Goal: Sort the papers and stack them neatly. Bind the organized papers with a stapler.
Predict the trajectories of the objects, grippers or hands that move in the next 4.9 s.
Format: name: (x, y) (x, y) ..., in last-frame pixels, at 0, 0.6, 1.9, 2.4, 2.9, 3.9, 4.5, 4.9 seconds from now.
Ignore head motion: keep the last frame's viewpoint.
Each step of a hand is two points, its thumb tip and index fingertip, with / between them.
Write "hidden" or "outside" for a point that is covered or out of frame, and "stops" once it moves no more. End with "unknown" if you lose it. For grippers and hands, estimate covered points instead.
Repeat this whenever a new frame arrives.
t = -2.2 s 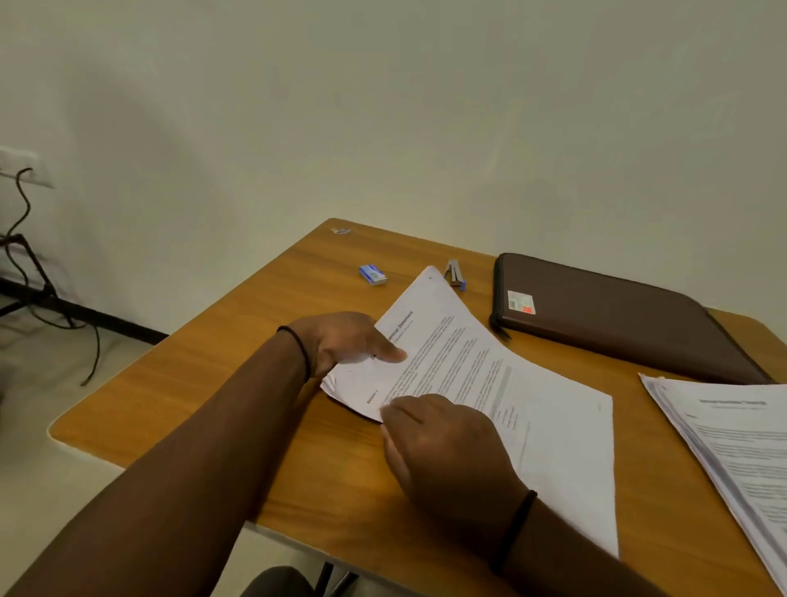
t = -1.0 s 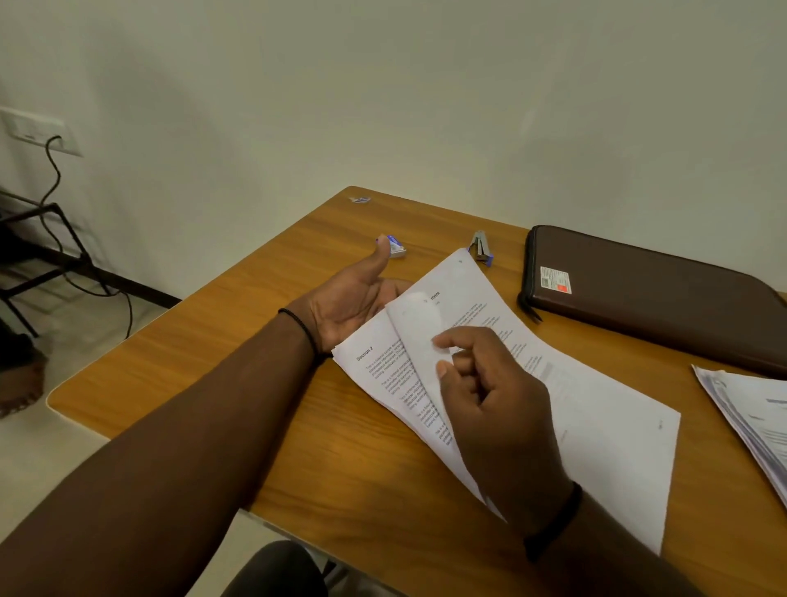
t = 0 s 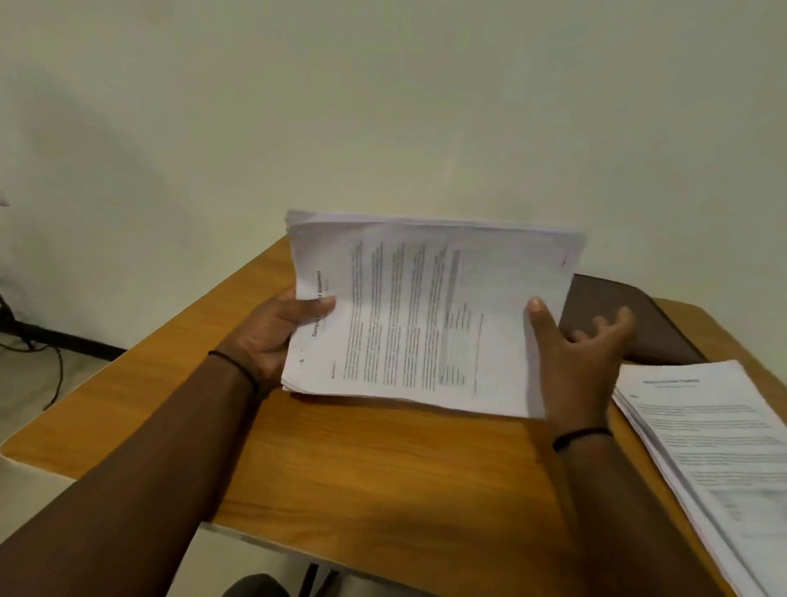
financial statement paper stack: (424, 314) (490, 287) (512, 391) (514, 378) (496, 316) (429, 418) (376, 440) (384, 439)
left hand: (338, 311)/(358, 289) (389, 277)/(394, 250) (403, 244)/(389, 250) (382, 155)/(401, 168) (395, 109)/(405, 135) (353, 257)/(346, 281) (400, 304)/(388, 303) (419, 323)/(403, 339)
right hand: (535, 303)/(601, 302) (586, 304)/(601, 280) (612, 200)/(609, 227) (701, 176)/(663, 205) (695, 172)/(675, 176) (545, 280)/(536, 294) (435, 328)/(431, 333) (438, 313)/(429, 324)

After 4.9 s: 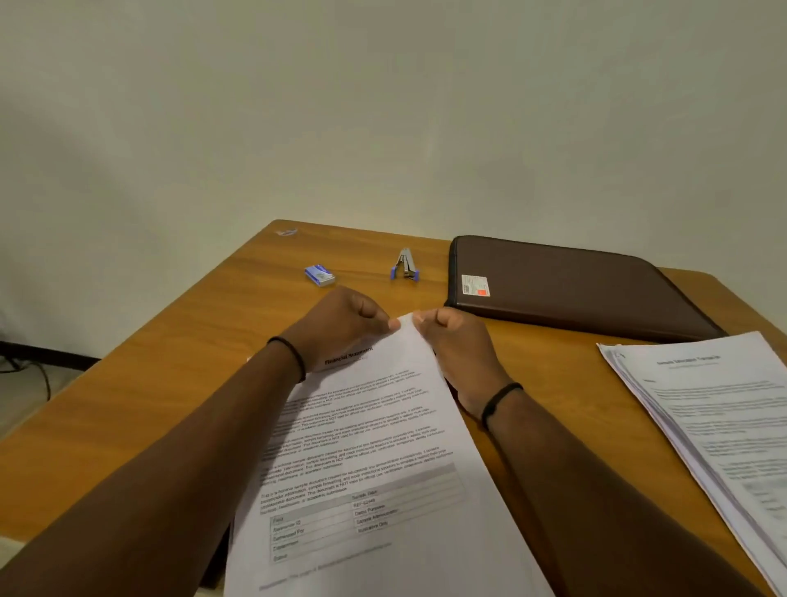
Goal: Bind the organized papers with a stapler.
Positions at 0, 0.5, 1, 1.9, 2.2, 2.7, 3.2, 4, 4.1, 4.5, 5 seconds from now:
financial statement paper stack: (369, 453) (350, 431) (345, 418) (356, 450) (359, 450) (359, 453) (359, 452) (361, 452) (360, 453) (356, 449) (363, 449)
small silver and blue stapler: (405, 265) (396, 261) (389, 276) (463, 324) (439, 324) (435, 325) (421, 322) (405, 331) (405, 330) (406, 333) (422, 325)
left hand: (397, 324)/(382, 342) (375, 322)/(359, 342) (370, 320)/(342, 342) (381, 322)/(358, 343) (388, 322)/(371, 342) (387, 326)/(375, 345) (387, 324)/(378, 342) (386, 326)/(380, 340) (387, 328)/(380, 340) (406, 326)/(390, 343) (398, 322)/(374, 345)
right hand: (416, 311)/(408, 324) (389, 267)/(401, 262) (390, 275)/(402, 283) (442, 309)/(458, 289) (416, 333)/(434, 296) (427, 336)/(434, 335) (425, 317)/(411, 321) (409, 332)/(403, 338) (409, 331)/(403, 338) (408, 332)/(406, 334) (431, 325)/(426, 321)

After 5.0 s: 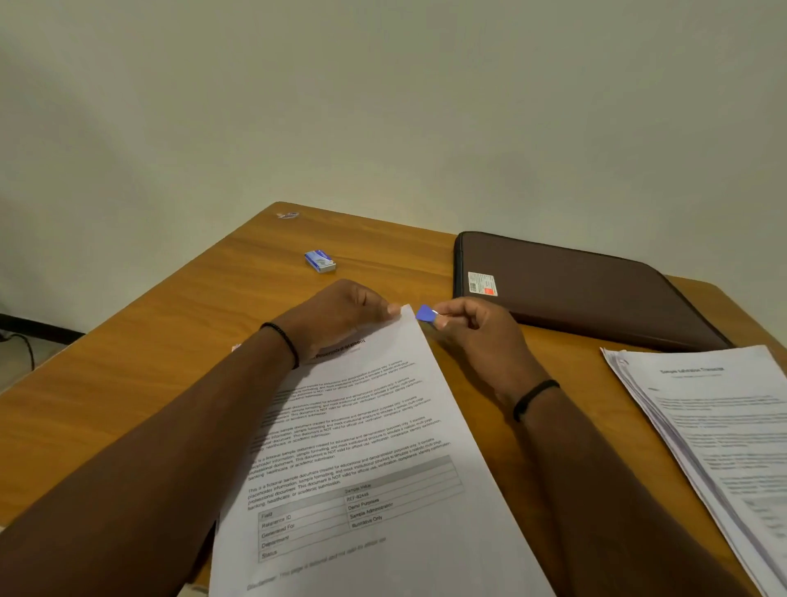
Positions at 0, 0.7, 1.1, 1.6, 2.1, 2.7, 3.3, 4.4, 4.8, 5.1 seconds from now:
financial statement paper stack: (363, 443) (314, 500) (215, 436) (209, 423) (225, 413) (213, 408) (187, 391) stops
education transcript paper stack: (719, 443) (719, 443) (719, 443) (719, 443) (719, 443) (719, 443) (775, 480) (622, 325) (592, 308) (587, 296)
small silver and blue stapler: (429, 316) (466, 340) (466, 340) (466, 340) (466, 340) (466, 340) (466, 340) hidden hidden hidden
left hand: (405, 311)/(377, 334) (384, 326)/(385, 304) (257, 324)/(238, 303) (250, 330)/(228, 292) (259, 327)/(222, 304) (290, 317)/(249, 289) (603, 385)/(593, 404) (627, 210)/(620, 216) (647, 290)/(603, 245) (603, 287)/(597, 259)
right hand: (439, 317)/(433, 312) (408, 365)/(412, 393) (357, 327)/(364, 341) (342, 314)/(348, 297) (356, 329)/(351, 338) (360, 329)/(351, 342) (688, 458)/(684, 448) outside (758, 344)/(771, 313) (717, 346)/(742, 324)

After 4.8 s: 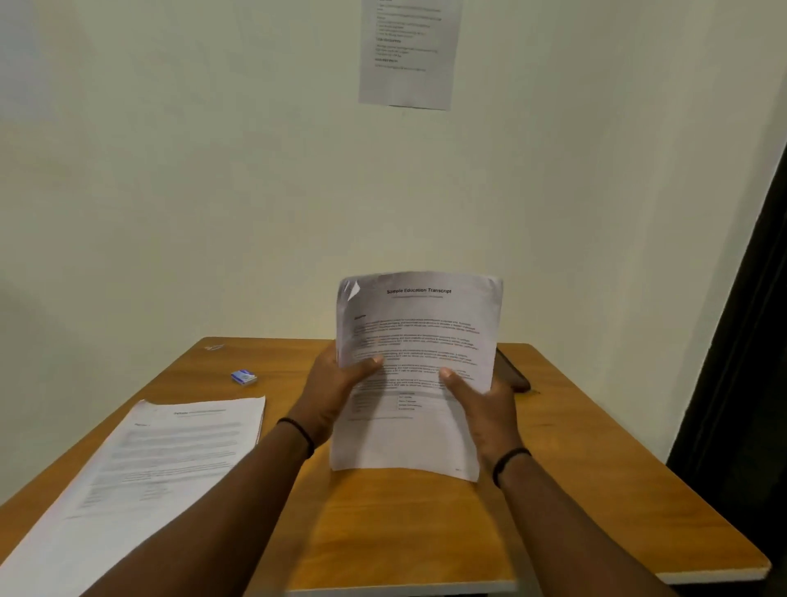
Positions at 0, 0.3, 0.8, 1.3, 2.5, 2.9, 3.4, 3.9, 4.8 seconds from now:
education transcript paper stack: (414, 373) (409, 367) (374, 349) (379, 351) (384, 392) (397, 399) (392, 450) (393, 444) (363, 429)
left hand: (387, 356)/(379, 339) (378, 358)/(378, 346) (346, 370)/(347, 362) (328, 355)/(328, 339) (315, 357)/(321, 357) (333, 403)/(331, 392) (344, 435)/(350, 430) (333, 426)/(334, 425) (288, 375)/(326, 407)
right hand: (443, 370)/(449, 356) (433, 375)/(441, 364) (423, 395)/(428, 384) (420, 386)/(427, 365) (444, 390)/(448, 373) (455, 419)/(464, 405) (465, 453)/(484, 423) (304, 493)/(321, 466) (319, 430)/(330, 434)

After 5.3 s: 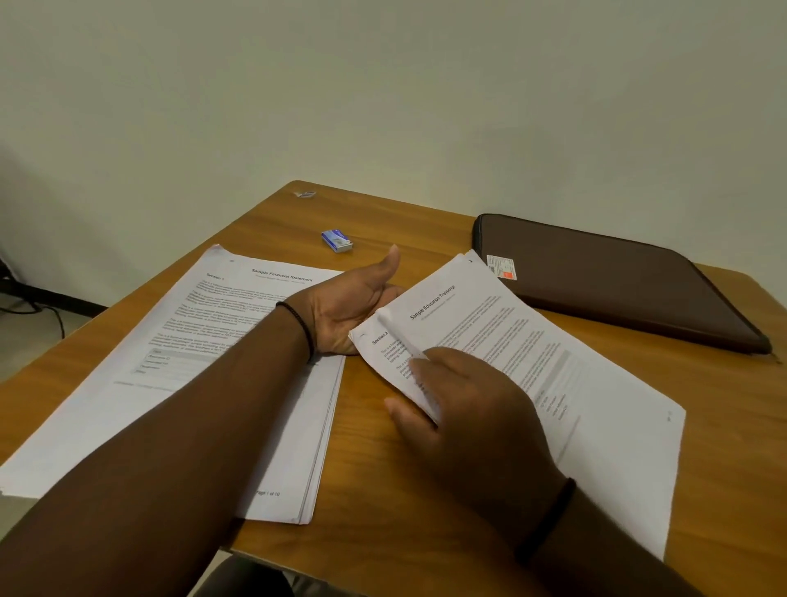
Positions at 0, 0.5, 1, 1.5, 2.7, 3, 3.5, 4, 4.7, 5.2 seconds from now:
education transcript paper stack: (529, 388) (539, 390) (541, 394) (562, 397) (564, 395) (562, 402) (571, 400) (569, 401) (554, 391) (612, 387)
left hand: (404, 252)/(451, 311) (405, 253)/(448, 311) (403, 253)/(451, 316) (399, 248)/(448, 317) (404, 255)/(449, 322) (405, 255)/(450, 321) (400, 250)/(442, 316) (398, 253)/(438, 315) (433, 342)/(443, 333) (496, 221)/(493, 228)
right hand: (393, 386)/(411, 366) (413, 369)/(433, 373) (423, 375)/(441, 347) (417, 372)/(436, 385) (442, 354)/(457, 371) (527, 316)/(538, 278) (435, 371)/(439, 375) (502, 323)/(557, 263) (512, 326)/(532, 304) (672, 297)/(679, 278)

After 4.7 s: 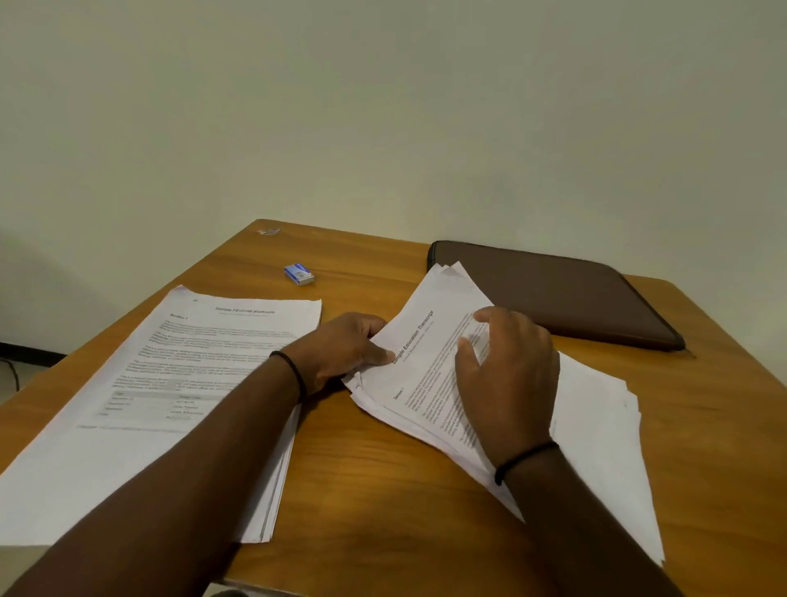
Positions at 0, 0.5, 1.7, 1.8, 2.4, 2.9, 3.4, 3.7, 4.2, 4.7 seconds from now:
education transcript paper stack: (504, 394) (538, 383) (649, 363) (653, 363) (628, 348) (588, 328) (560, 338) (534, 362) (532, 381) (519, 437)
left hand: (394, 356)/(403, 348) (428, 245)/(428, 251) (529, 84)/(519, 184) (521, 89)/(537, 152) (558, 249)/(561, 252) (502, 323)/(505, 316) (472, 238)/(479, 244) (432, 78)/(452, 98) (433, 114)/(443, 151) (429, 171)/(428, 201)
right hand: (462, 337)/(478, 315) (577, 302)/(584, 285) outside outside outside (671, 348)/(667, 333) (645, 366)/(635, 349) (621, 368)/(596, 346) (693, 306)/(651, 310) (754, 225)/(714, 243)

